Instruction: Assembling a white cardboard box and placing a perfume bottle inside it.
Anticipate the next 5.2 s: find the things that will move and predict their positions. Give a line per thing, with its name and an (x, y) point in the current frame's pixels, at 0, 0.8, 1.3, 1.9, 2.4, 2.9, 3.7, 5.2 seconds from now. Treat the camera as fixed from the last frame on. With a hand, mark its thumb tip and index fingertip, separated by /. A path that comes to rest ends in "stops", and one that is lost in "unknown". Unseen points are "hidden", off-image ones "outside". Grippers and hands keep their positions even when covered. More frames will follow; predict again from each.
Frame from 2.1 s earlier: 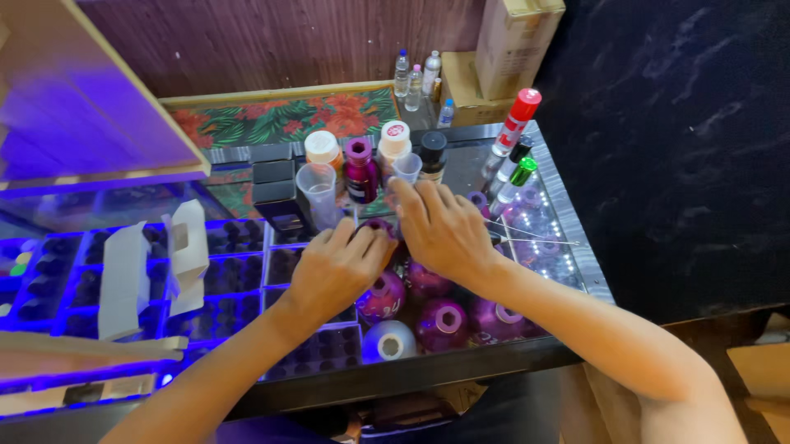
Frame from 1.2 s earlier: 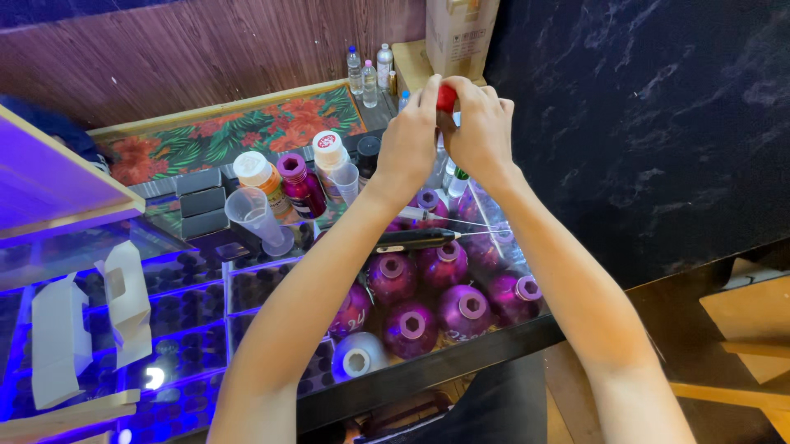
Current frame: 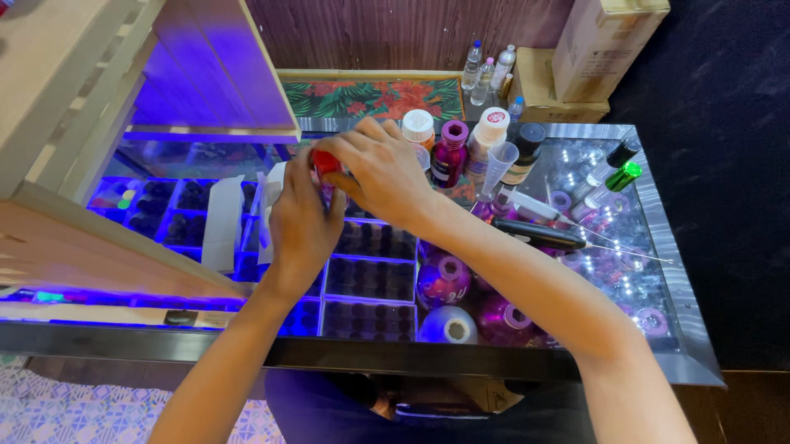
red-capped perfume bottle: (326, 176) (332, 149) (335, 146) stops
white cardboard perfume box: (269, 212) (269, 212) (269, 212) (259, 197) (299, 203) (384, 239) (502, 209) (489, 212)
left hand: (333, 186)/(310, 142) (343, 173)/(319, 133) (345, 175)/(324, 143) (307, 214)/(285, 181) (299, 205)/(280, 179) (376, 219)/(336, 209) (497, 211)/(475, 167) (479, 210)/(484, 187)
right hand: (322, 177)/(319, 145) (335, 152)/(332, 131) (330, 154)/(331, 128) (317, 221)/(311, 203) (318, 228)/(310, 200) (418, 246)/(398, 214) (508, 218)/(520, 166) (523, 204)/(519, 191)

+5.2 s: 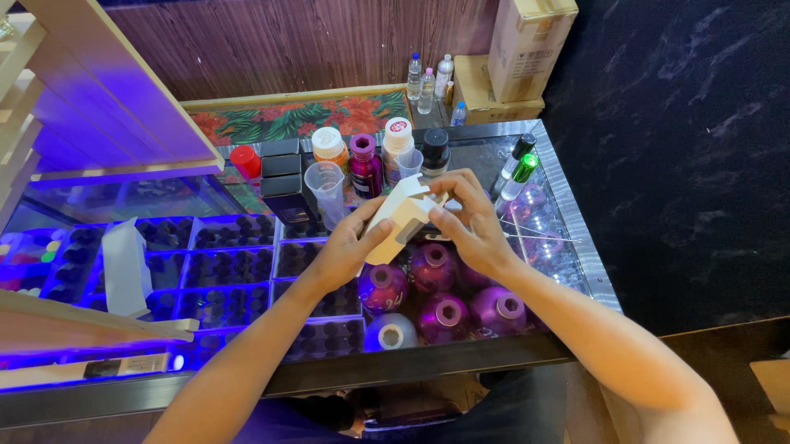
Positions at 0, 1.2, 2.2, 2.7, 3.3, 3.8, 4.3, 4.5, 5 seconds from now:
white cardboard perfume box: (400, 220) (391, 220) (400, 236) (397, 236) (395, 235) (393, 230) (389, 227) (384, 223) (383, 223)
left hand: (394, 218)/(401, 196) (403, 232)/(398, 199) (404, 253)/(413, 209) (403, 252)/(408, 205) (403, 255)/(408, 208) (396, 240)/(406, 200) (395, 242)/(398, 200) (396, 245)/(390, 186) (394, 242)/(391, 191)
right hand: (429, 208)/(428, 195) (405, 228)/(420, 187) (429, 211)/(418, 213) (432, 213)/(426, 209) (414, 243)/(432, 241) (420, 232)/(435, 232) (414, 233)/(429, 220) (412, 235)/(408, 220) (407, 236)/(409, 219)

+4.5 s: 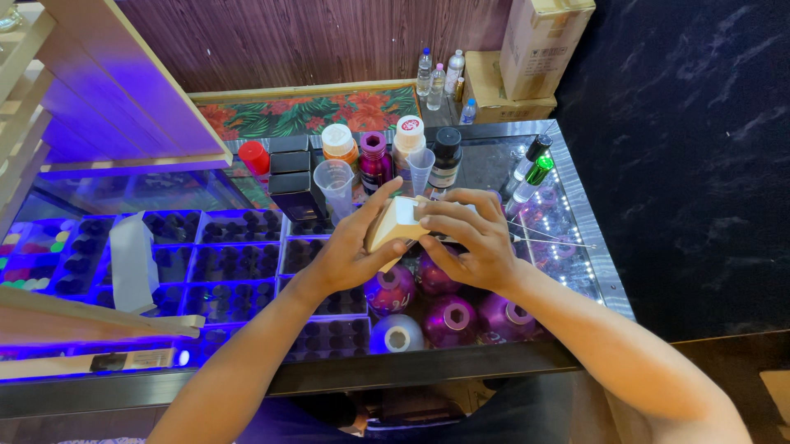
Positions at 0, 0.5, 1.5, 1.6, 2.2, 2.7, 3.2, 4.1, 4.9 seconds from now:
left hand: (406, 247)/(402, 186) (404, 243)/(402, 191) (405, 248)/(405, 195) (407, 248)/(406, 194) (409, 251)/(410, 198) (410, 254)/(413, 203) (401, 244)/(406, 193) (409, 250)/(411, 197) (401, 245)/(404, 194)
right hand: (423, 237)/(419, 222) (417, 237)/(420, 221) (427, 235)/(427, 217) (434, 223)/(438, 202) (437, 220)/(423, 220) (436, 226)/(418, 230) (430, 226)/(445, 205) (425, 229)/(419, 229) (415, 242)/(414, 223)

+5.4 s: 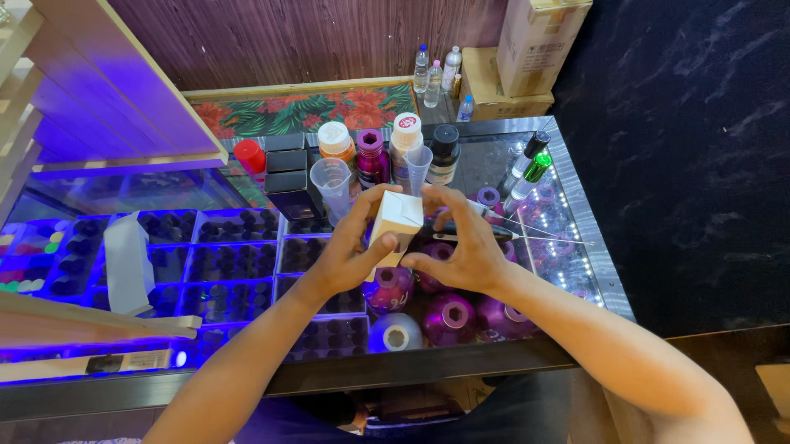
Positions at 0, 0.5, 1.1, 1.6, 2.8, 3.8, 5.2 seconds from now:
green-capped perfume bottle: (525, 181) (525, 181) (525, 181) (525, 181) (525, 181) (498, 173) (425, 222)
left hand: (393, 235)/(398, 188) (413, 262)/(402, 191) (412, 240)/(395, 196) (408, 249)/(400, 201) (414, 246)/(409, 185) (414, 249)/(413, 197) (423, 251)/(412, 194)
right hand: (403, 255)/(428, 186) (432, 241)/(410, 201) (426, 222)/(429, 215) (454, 204)/(425, 198) (457, 204)/(458, 165) (485, 176)/(523, 144) (444, 212)/(432, 190)

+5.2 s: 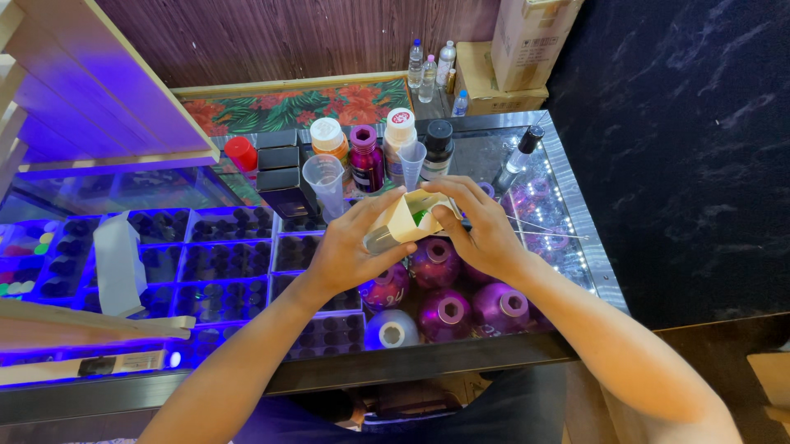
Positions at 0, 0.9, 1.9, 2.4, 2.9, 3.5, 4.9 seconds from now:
white cardboard perfume box: (402, 222) (399, 225) (398, 227) (405, 224) (410, 221) (415, 222) (313, 237)
left hand: (416, 246)/(405, 190) (416, 245)/(411, 193) (418, 245)/(411, 192) (425, 249)/(410, 185) (418, 262)/(397, 175) (415, 266)/(403, 180) (298, 251)/(301, 235)
right hand: (437, 207)/(424, 185) (432, 217)/(420, 189) (423, 220)/(422, 213) (422, 215)/(429, 202) (407, 280)/(422, 172) (416, 266)/(419, 182) (325, 246)/(312, 227)

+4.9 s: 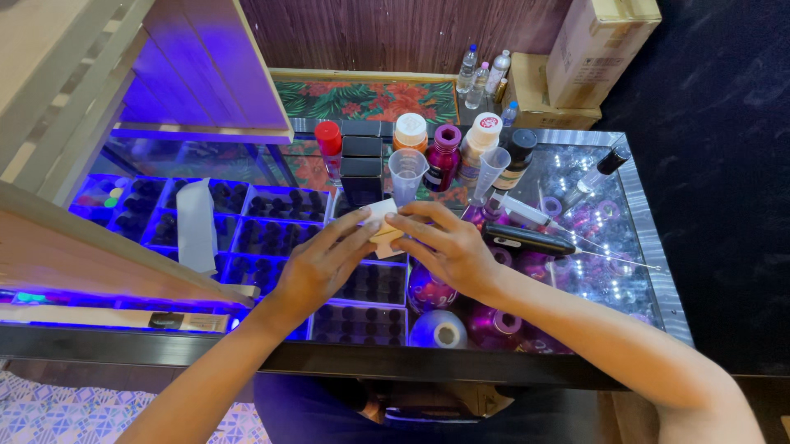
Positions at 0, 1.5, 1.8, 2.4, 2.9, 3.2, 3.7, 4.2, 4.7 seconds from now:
white cardboard perfume box: (384, 228) (311, 182) (317, 182) (324, 185) stops
white cardboard perfume box: (196, 227) (196, 227) (196, 227) (196, 227) (204, 217) (216, 229) (425, 214) (488, 217) (481, 227)
left hand: (371, 240)/(379, 225) (309, 196)/(291, 179) (318, 198)/(301, 185) (310, 264)/(298, 241) (305, 272)/(302, 282) (339, 270)/(322, 262) (447, 255)/(424, 235) (490, 238)/(471, 215) (473, 232)/(477, 205)
right hand: (398, 238)/(391, 218) (333, 190)/(321, 176) (335, 191)/(339, 190) (269, 228)/(257, 208) (217, 275)/(197, 240) (260, 231)/(226, 218) (478, 236)/(452, 214) (518, 235)/(487, 220) (519, 225)/(523, 178)

